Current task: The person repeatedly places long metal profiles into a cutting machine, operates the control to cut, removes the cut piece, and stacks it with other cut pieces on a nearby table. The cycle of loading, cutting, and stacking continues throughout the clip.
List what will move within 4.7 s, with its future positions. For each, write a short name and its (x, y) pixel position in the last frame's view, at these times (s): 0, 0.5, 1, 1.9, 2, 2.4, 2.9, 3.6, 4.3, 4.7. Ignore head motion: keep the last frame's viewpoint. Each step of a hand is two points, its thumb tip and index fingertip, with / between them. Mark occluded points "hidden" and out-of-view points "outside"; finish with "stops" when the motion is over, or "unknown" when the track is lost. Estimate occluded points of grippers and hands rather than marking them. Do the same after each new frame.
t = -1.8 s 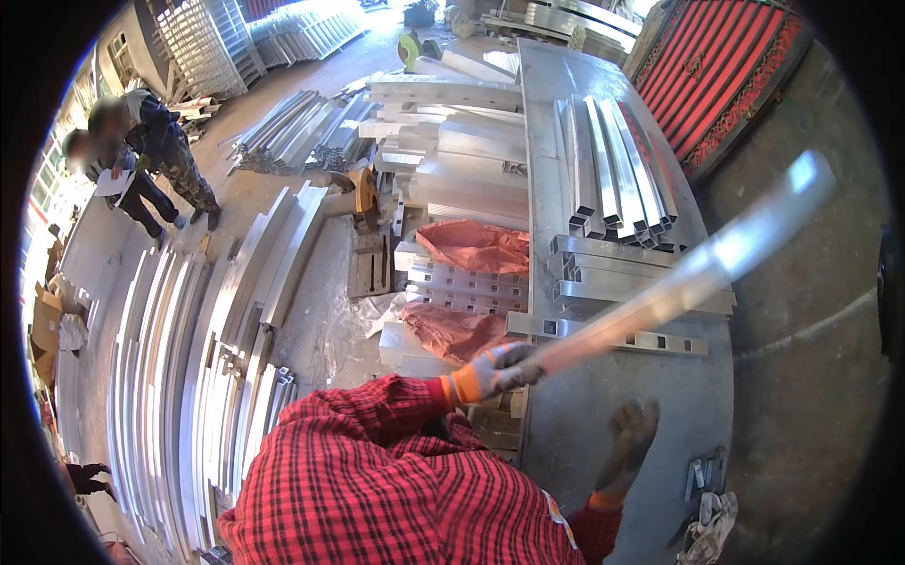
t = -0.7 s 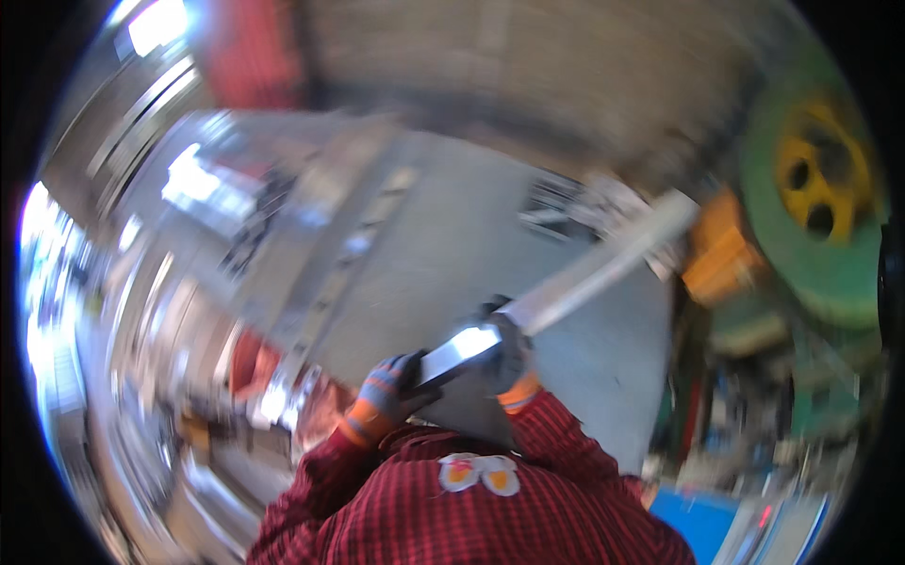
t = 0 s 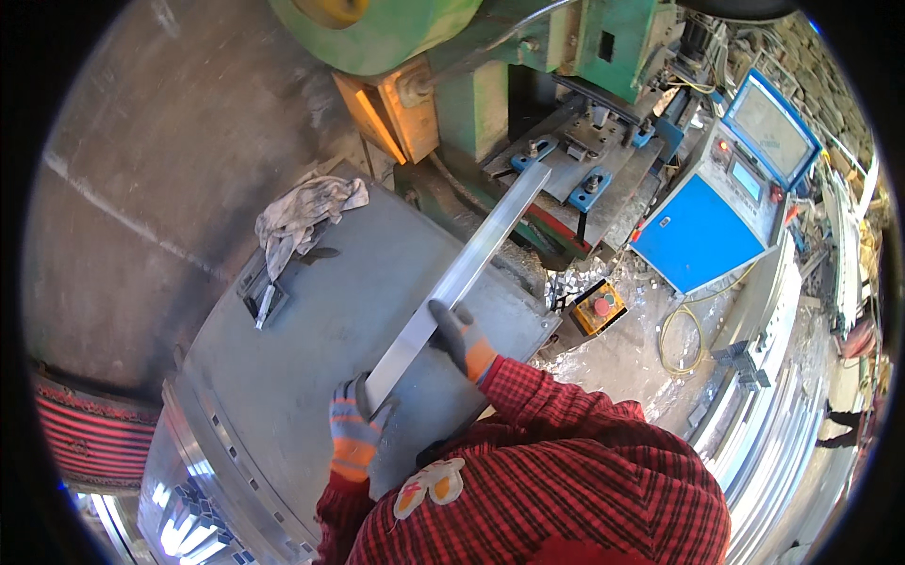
square aluminum tube: (462, 275) (510, 228) (503, 222) (538, 188) (539, 187) (554, 174) (558, 172) (558, 169) (552, 175) (552, 175)
left hand: (390, 404)/(364, 376) (442, 329)/(415, 305) (426, 318)/(403, 292) (487, 255)/(471, 227) (488, 255)/(473, 227) (539, 212)/(518, 193) (550, 205)/(523, 179) (555, 201)/(529, 172) (548, 219)/(529, 180) (524, 406)/(532, 374)
right hand: (433, 306)/(428, 307) (489, 245)/(485, 247) (482, 249)/(487, 247) (510, 327)/(529, 296) (510, 329)/(529, 297) (516, 330)/(529, 299) (518, 330)/(531, 297) (520, 331)/(531, 298) (523, 325)/(531, 296) (600, 301)/(600, 291)

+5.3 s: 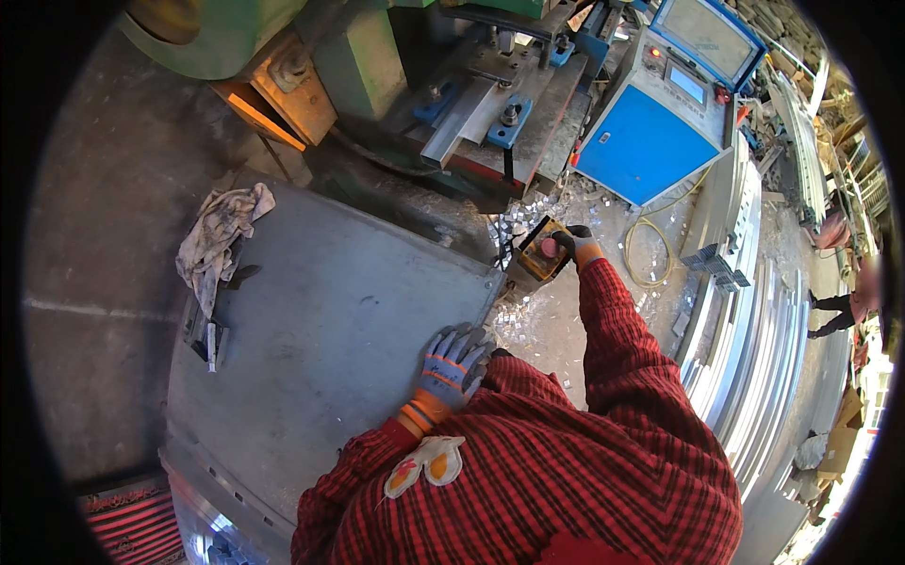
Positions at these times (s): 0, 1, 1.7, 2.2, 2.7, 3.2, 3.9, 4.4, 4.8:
left hand: (483, 373)/(490, 344) (480, 370)/(489, 346) (474, 371)/(481, 346) (476, 372)/(483, 347) (477, 370)/(485, 345) (474, 381)/(484, 364) stops
right hand: (552, 235)/(560, 233) (577, 253)/(579, 250) (554, 228)/(563, 230) (544, 235)/(556, 235) (564, 221)/(579, 210) (466, 263)/(467, 248) (490, 257)/(483, 235) stops

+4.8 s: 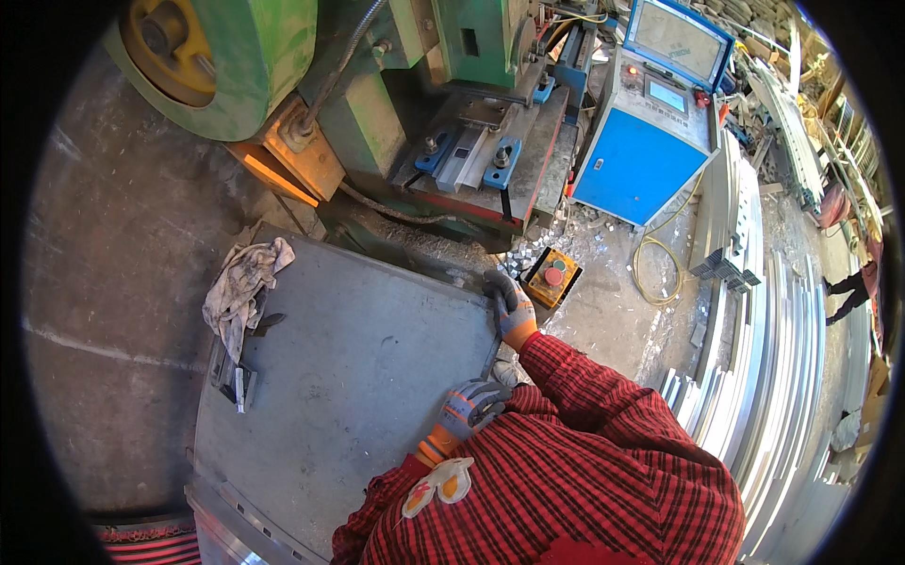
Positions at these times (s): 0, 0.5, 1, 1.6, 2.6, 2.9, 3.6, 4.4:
square aluminum tube: (461, 158) (461, 158) (461, 158) (461, 158) (457, 162) (452, 168) (416, 247) (276, 460)
left hand: (496, 413)/(502, 392) (497, 412)/(504, 393) (496, 412)/(502, 393) (497, 407)/(503, 394) (453, 226)/(421, 205) (445, 245)/(411, 223) (379, 381)/(346, 357) (381, 475)/(373, 453)
right hand: (499, 293)/(488, 277) (498, 292)/(488, 277) (496, 294)/(488, 278) (497, 292)/(488, 279) (488, 294)/(486, 279) (493, 296)/(489, 279) (486, 303)/(484, 287) (509, 276)/(502, 264)

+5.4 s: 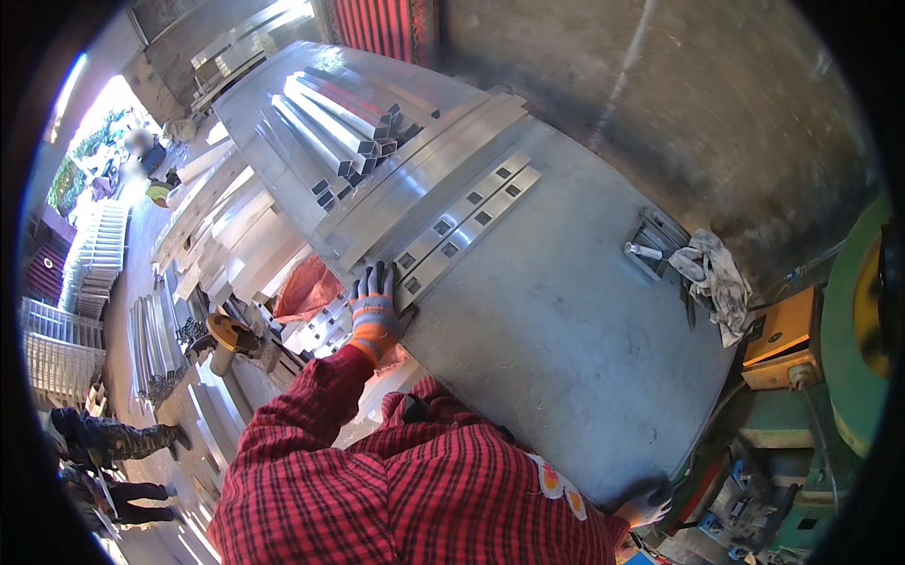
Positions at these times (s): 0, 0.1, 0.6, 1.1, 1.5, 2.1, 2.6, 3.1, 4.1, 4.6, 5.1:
square aluminum tube: (420, 188) (420, 188) (433, 179) (536, 213) (528, 219) (498, 172) (470, 99) (462, 102) (527, 107) (605, 370) (671, 443)
left hand: (413, 312)/(391, 265) (410, 303)/(388, 260) (380, 247)/(368, 225) (503, 263)/(514, 273) (494, 280)/(509, 286) (517, 257)/(509, 222) (490, 239)/(480, 213) (481, 219)/(468, 191) (497, 227)/(491, 203) (513, 368)/(531, 340) (568, 433)/(602, 402)
right hand: (659, 487)/(668, 484) (659, 487)/(668, 484) (655, 488)/(666, 486) (655, 490)/(665, 488) (653, 485)/(665, 482) (657, 486)/(665, 484) (658, 483)/(666, 482) (657, 487)/(667, 486) (651, 488)/(660, 486) (648, 493)/(660, 490) (626, 442)/(622, 427)

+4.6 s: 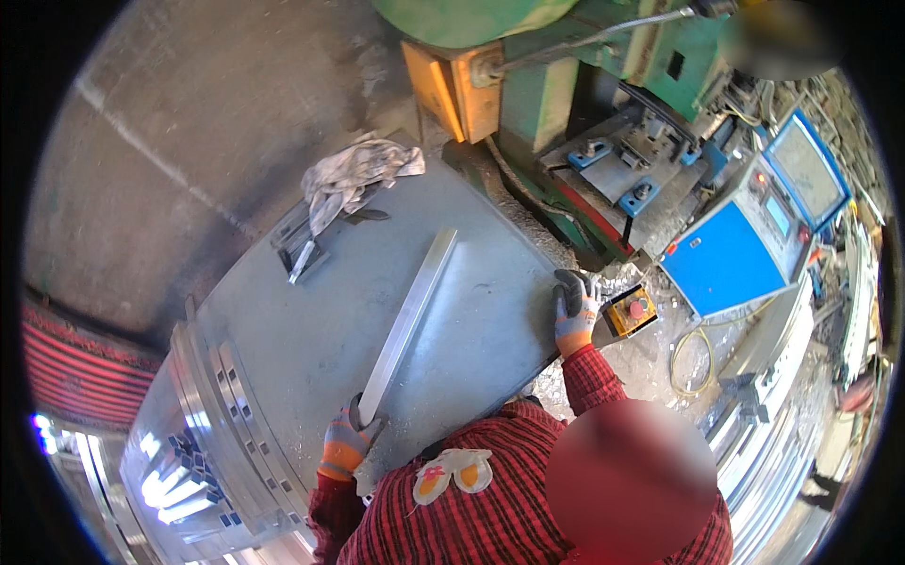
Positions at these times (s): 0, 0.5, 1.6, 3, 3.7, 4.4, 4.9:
square aluminum tube: (409, 322) (505, 261) (557, 217) (564, 208) (585, 191) (610, 173) (613, 179)
left hand: (379, 421)/(360, 396) (451, 384)/(427, 344) (468, 314)/(452, 276) (486, 278)/(482, 249) (533, 239)/(529, 209) (597, 200)/(577, 171) (596, 207)/(580, 182)
right hand: (561, 289)/(560, 275) (465, 335)/(457, 328) (544, 222)/(539, 221) (566, 322)/(578, 308) (569, 324)/(580, 309) stops

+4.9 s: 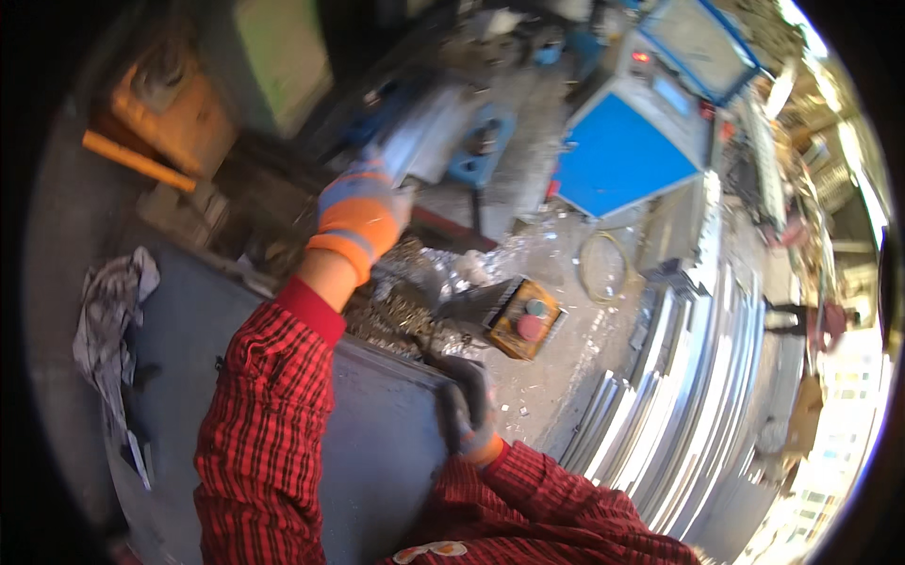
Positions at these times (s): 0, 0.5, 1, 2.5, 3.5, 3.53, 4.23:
square aluminum tube: (424, 130) (395, 143) (395, 143) (395, 143) hidden hidden hidden
left hand: (409, 188)/(371, 158) (318, 347)/(295, 308) (317, 245)/(330, 218) (454, 487)/(472, 466) (430, 473)/(451, 460) (430, 474)/(451, 461) (439, 490)/(455, 472)
right hand: (445, 389)/(449, 363) (411, 355)/(423, 325) (421, 363)/(424, 338) (506, 277)/(518, 277) (477, 316)/(477, 300) (495, 305)/(497, 290) (511, 274)/(524, 270)

